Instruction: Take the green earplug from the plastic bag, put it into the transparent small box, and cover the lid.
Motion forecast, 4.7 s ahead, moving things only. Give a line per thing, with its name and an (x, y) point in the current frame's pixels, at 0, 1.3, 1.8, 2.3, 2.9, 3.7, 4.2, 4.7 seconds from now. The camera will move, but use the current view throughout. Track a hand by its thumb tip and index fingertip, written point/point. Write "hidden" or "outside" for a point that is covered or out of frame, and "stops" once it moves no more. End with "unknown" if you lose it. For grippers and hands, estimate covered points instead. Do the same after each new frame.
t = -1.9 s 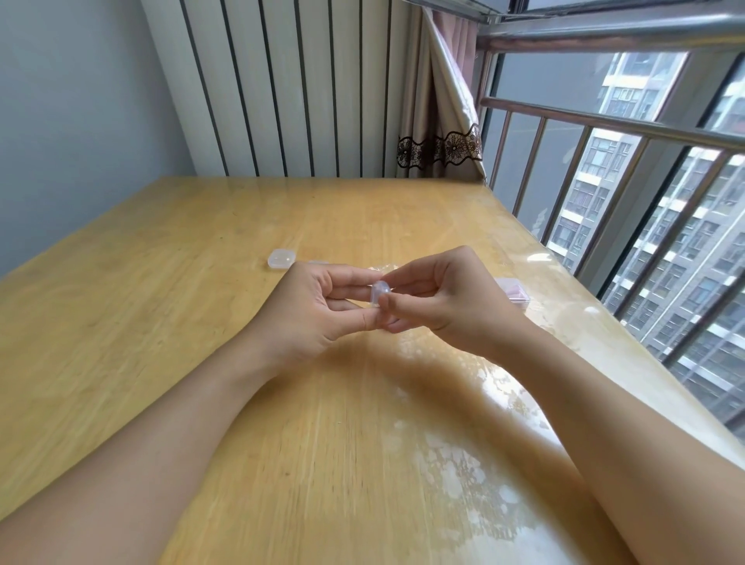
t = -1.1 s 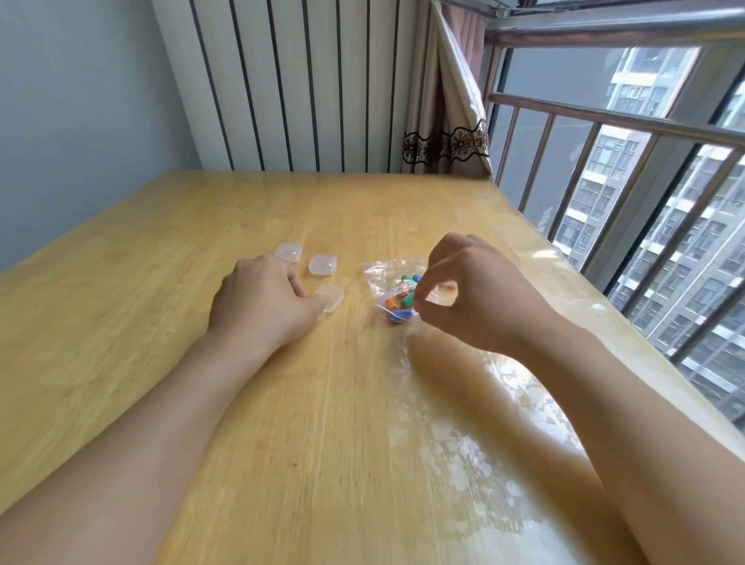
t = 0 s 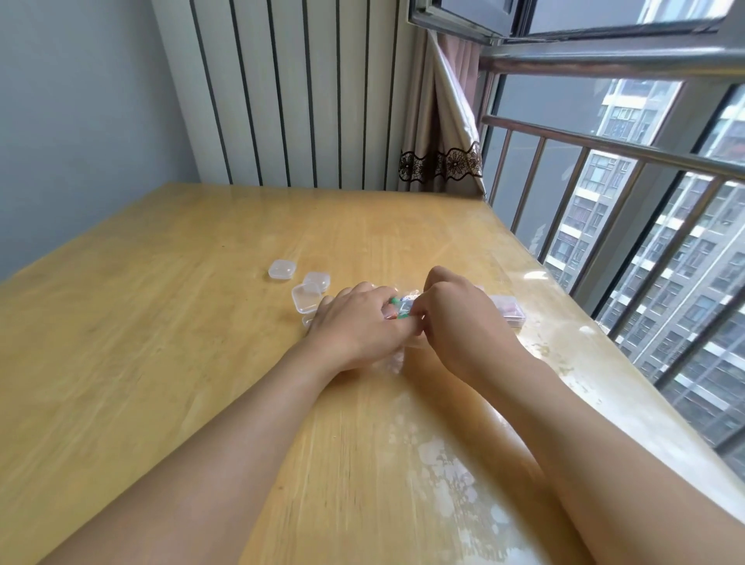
small transparent box: (307, 303) (307, 303) (307, 303) (307, 303) (307, 303) (316, 314) (321, 321) (375, 285)
green earplugs: (399, 308) (404, 312) (407, 313) (409, 318) (413, 319) (410, 286) (405, 279) (391, 280)
clear plastic bag: (404, 315) (393, 315) (396, 324) (395, 322) (397, 329) (397, 344) (402, 352) (402, 352)
left hand: (422, 316)/(408, 313) (397, 331)/(402, 323) (395, 300)/(394, 322) (400, 315)/(406, 318) (399, 324)/(405, 326) (397, 321)/(393, 291) (324, 322)/(308, 323) (374, 277)/(392, 286)
right hand: (431, 320)/(413, 324) (398, 318)/(396, 315) (396, 319)/(403, 319) (407, 329)/(410, 328) (406, 330)/(418, 333) (405, 295)/(406, 295) (402, 286)/(399, 280) (390, 291)/(386, 285)

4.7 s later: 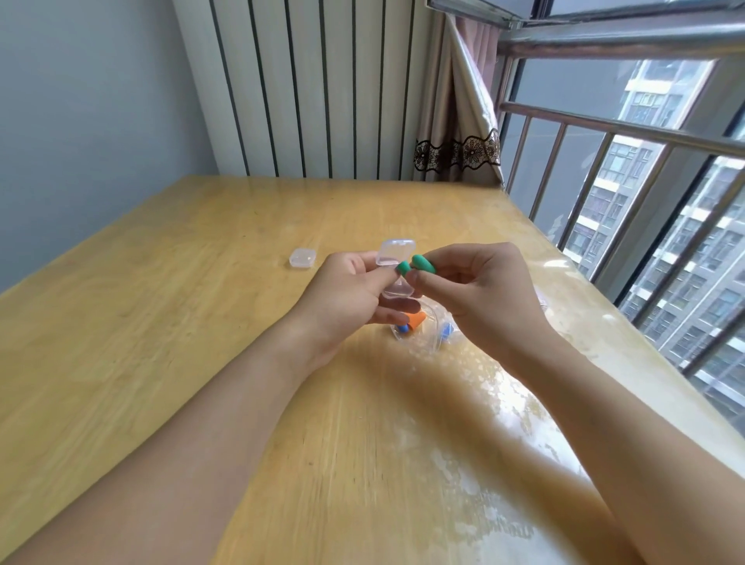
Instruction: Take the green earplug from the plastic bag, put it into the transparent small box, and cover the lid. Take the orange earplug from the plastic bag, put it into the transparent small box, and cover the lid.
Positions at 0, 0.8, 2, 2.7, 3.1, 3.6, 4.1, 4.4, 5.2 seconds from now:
small transparent box: (397, 270) (396, 271) (408, 304) (400, 272) (409, 284) (407, 293) (378, 290) (361, 294) (381, 318)
green earplugs: (414, 266) (419, 278) (416, 307) (405, 283) (407, 294) (404, 297) (379, 294) (379, 301) (377, 318)
left hand: (396, 262)/(414, 272) (407, 271)/(420, 273) (419, 299)/(430, 303) (407, 275)/(426, 276) (408, 280)/(428, 281) (409, 280)/(426, 287) (387, 276)/(392, 277) (390, 284)/(366, 298) (348, 278)/(349, 256)
right hand: (413, 277)/(409, 270) (426, 278)/(408, 267) (424, 295)/(392, 296) (438, 253)/(429, 237) (411, 281)/(409, 270) (418, 291)/(400, 277) (451, 258)/(437, 256) (409, 316)/(415, 305) (408, 326)/(386, 309)

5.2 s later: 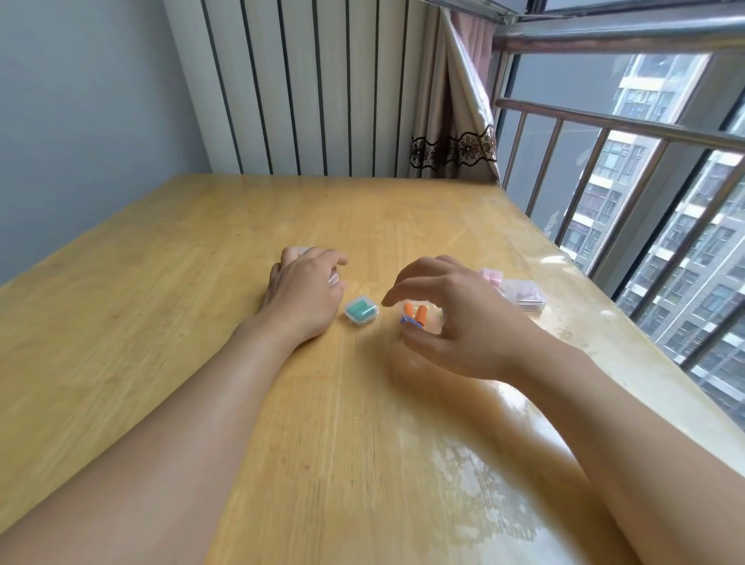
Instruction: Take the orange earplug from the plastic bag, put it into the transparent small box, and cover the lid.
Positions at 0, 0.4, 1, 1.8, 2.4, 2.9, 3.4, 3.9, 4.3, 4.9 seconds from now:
small transparent box: (333, 277) (323, 301) (424, 269) (418, 264) (416, 277) (400, 280) (377, 263) (386, 284) stops
clear plastic bag: (421, 317) (421, 317) (421, 317) (421, 317) (421, 317) (421, 317) (421, 317) (424, 296) stops
left hand: (344, 276)/(345, 254) (335, 301)/(339, 291) (427, 287)/(419, 260) (418, 263)/(416, 259) (437, 293)/(424, 268) (391, 269)/(395, 265) (350, 278)/(384, 283) (400, 300)/(407, 308) (403, 305)/(412, 314) (404, 303)/(412, 314)
right hand: (406, 324)/(383, 307) (453, 305)/(432, 311) (423, 291)/(417, 273) (434, 259)/(422, 255) (422, 285)/(416, 272) (430, 263)/(427, 251) (440, 297)/(417, 302) (405, 300)/(410, 301) (413, 307)/(404, 307) (408, 310)/(406, 311)

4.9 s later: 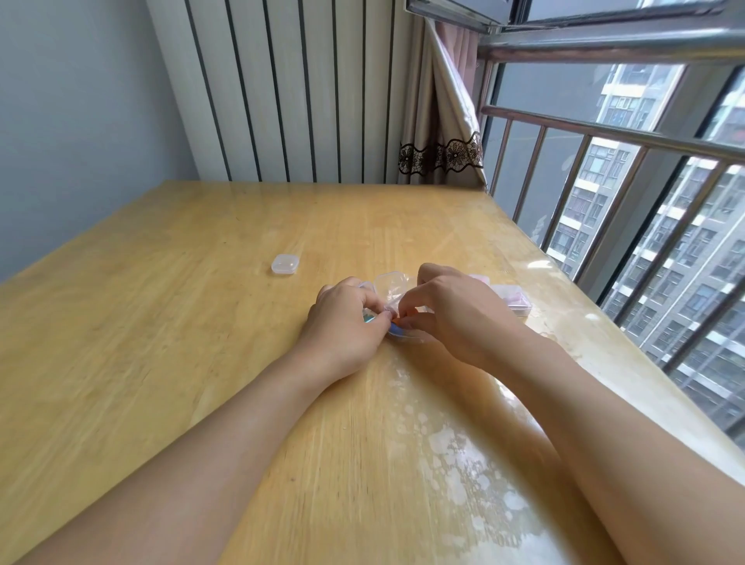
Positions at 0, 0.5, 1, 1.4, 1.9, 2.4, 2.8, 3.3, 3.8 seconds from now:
small transparent box: (368, 290) (367, 289) (352, 238) (388, 244) (383, 255) (387, 252) (380, 258) (403, 270) (403, 271)
orange earplugs: (397, 318) (412, 278) (414, 266) (401, 272) (406, 273) (405, 270) (411, 285) (416, 301) (411, 298)
clear plastic bag: (402, 305) (412, 310) (421, 321) stops
left hand: (392, 310)/(399, 321) (396, 310)/(406, 324) (354, 264)/(381, 256) (385, 273)/(417, 264) (395, 274)/(400, 244) (391, 267)/(406, 258) (394, 279)/(398, 274) (413, 284)/(407, 278) (412, 297)/(415, 289)
right hand: (395, 317)/(393, 318) (413, 276)/(417, 286) (415, 262)/(417, 284) (400, 264)/(399, 291) (402, 267)/(405, 295) (400, 273)/(417, 294) (393, 296)/(400, 295) (402, 272)/(405, 281) (398, 276)/(407, 286)

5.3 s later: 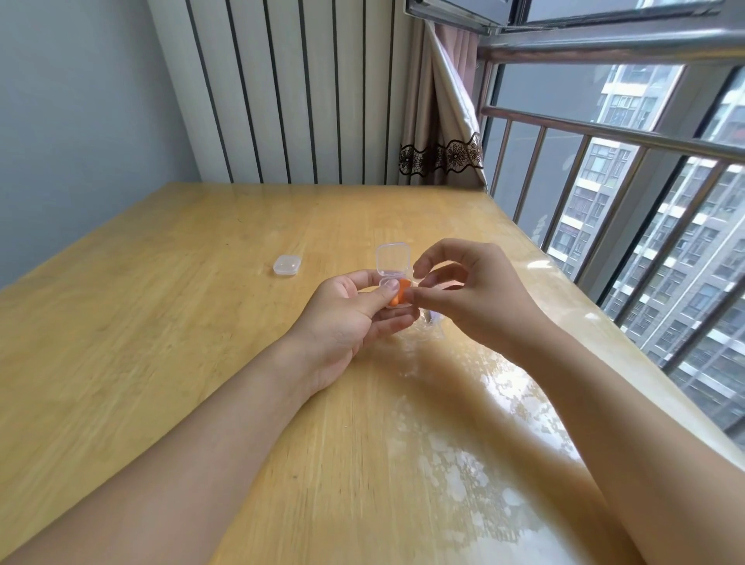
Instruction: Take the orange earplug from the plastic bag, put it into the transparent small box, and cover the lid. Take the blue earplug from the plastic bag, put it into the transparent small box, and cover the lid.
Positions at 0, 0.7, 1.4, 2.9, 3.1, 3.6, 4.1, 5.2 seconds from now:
small transparent box: (393, 275) (403, 284) (398, 279) (293, 314) stops
small transparent box: (286, 266) (286, 266) (286, 266) hidden (304, 281) (343, 266) (396, 323) hidden
orange earplugs: (400, 291) (400, 291) (401, 281) (297, 313) stops
blue earplugs: (401, 322) (401, 322) (401, 322) (401, 322) (400, 308) (421, 312) (426, 322) (412, 318)
clear plastic bag: (424, 323) (424, 323) (424, 323) (411, 300) (408, 298) (420, 302) (419, 304) (409, 306)
left hand: (397, 284)/(408, 285) (408, 293)/(417, 281) (398, 274)/(412, 276) (326, 285)/(313, 270) (317, 284)/(315, 269) (366, 269)/(357, 242) (411, 323)/(404, 324) (384, 312)/(395, 262)
right hand: (405, 297)/(415, 281) (410, 294)/(411, 277) (407, 297)/(404, 271) (456, 316)/(421, 297) (429, 319)/(407, 300) (453, 317)/(430, 317) (423, 324)/(432, 318) (439, 315)/(414, 328)

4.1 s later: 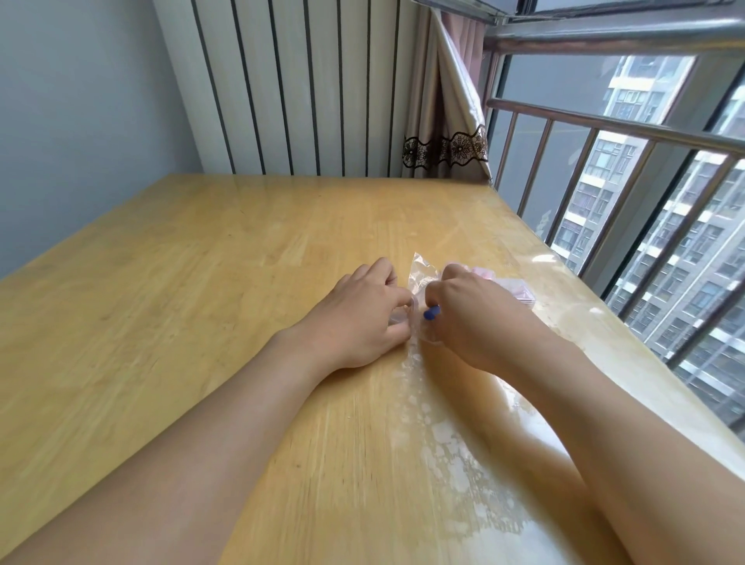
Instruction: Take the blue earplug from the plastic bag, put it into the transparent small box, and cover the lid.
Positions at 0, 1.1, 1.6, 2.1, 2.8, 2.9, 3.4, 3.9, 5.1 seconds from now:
small transparent box: (399, 315) hidden hidden hidden hidden (354, 280) (387, 295) (422, 269) (412, 266)
blue earplugs: (432, 312) (417, 309) (402, 296) (412, 302) (422, 305) (425, 307) (436, 317) stops
clear plastic bag: (424, 296) (414, 298) (412, 299) (417, 299) (410, 294) (412, 296) (438, 315) stops
left hand: (415, 315)/(407, 316) (388, 304)/(399, 254) (386, 305)/(408, 297) (394, 303)/(416, 301) (384, 289)/(395, 264) (378, 272)/(381, 247) (373, 237)/(403, 259) (414, 271)/(419, 248) (424, 277)/(415, 248)
right hand: (427, 316)/(436, 311) (442, 307)/(417, 320) (421, 305)/(428, 318) (411, 307)/(426, 307) (414, 309)/(426, 305) (413, 312)/(428, 302) (474, 246)/(454, 240) (417, 279)/(412, 271) (417, 269)/(413, 274)

